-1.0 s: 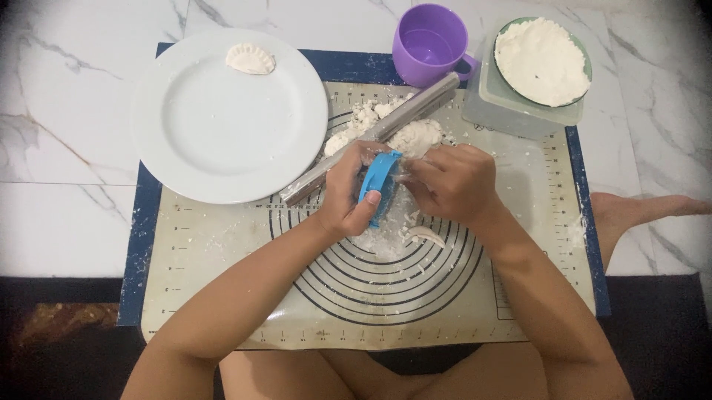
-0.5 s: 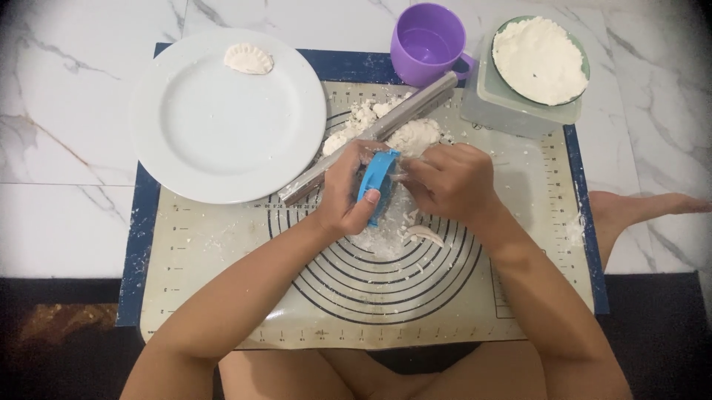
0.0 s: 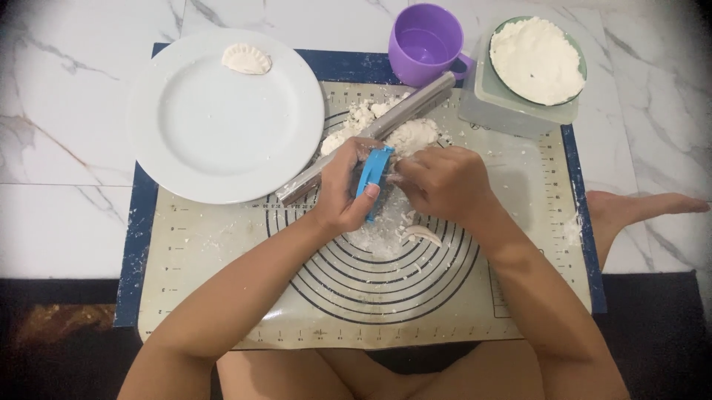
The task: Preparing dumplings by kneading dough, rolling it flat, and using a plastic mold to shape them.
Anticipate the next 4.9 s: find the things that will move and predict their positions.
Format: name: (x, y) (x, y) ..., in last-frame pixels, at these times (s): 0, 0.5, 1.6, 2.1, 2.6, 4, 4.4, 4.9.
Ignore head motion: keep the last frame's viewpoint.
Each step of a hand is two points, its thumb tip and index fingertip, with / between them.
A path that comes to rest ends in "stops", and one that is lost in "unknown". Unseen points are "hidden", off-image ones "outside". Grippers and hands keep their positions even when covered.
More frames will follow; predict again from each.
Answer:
left hand: (377, 185)/(373, 165) (375, 183)/(371, 162) (374, 195)/(369, 167) (378, 201)/(373, 173) (372, 195)/(368, 167) (377, 206)/(373, 179) (375, 198)/(372, 171) (374, 196)/(371, 169)
right hand: (397, 169)/(407, 171) (404, 163)/(409, 163) (398, 165)/(406, 167) (392, 177)/(407, 182) (397, 167)/(408, 172) (388, 194)/(396, 194) (391, 185)/(400, 187) (395, 172)/(415, 185)

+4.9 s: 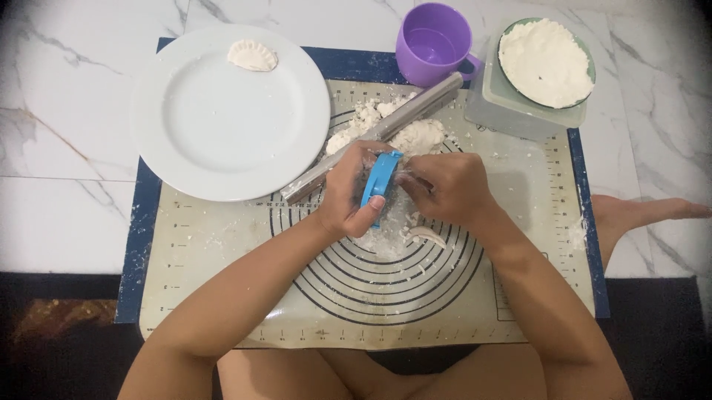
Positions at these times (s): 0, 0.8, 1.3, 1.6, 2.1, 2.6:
right hand: (400, 171)/(421, 185) (393, 190)/(407, 190) (402, 165)/(417, 177) (400, 164)/(421, 181) (389, 192)/(401, 186) (397, 189)/(404, 181)

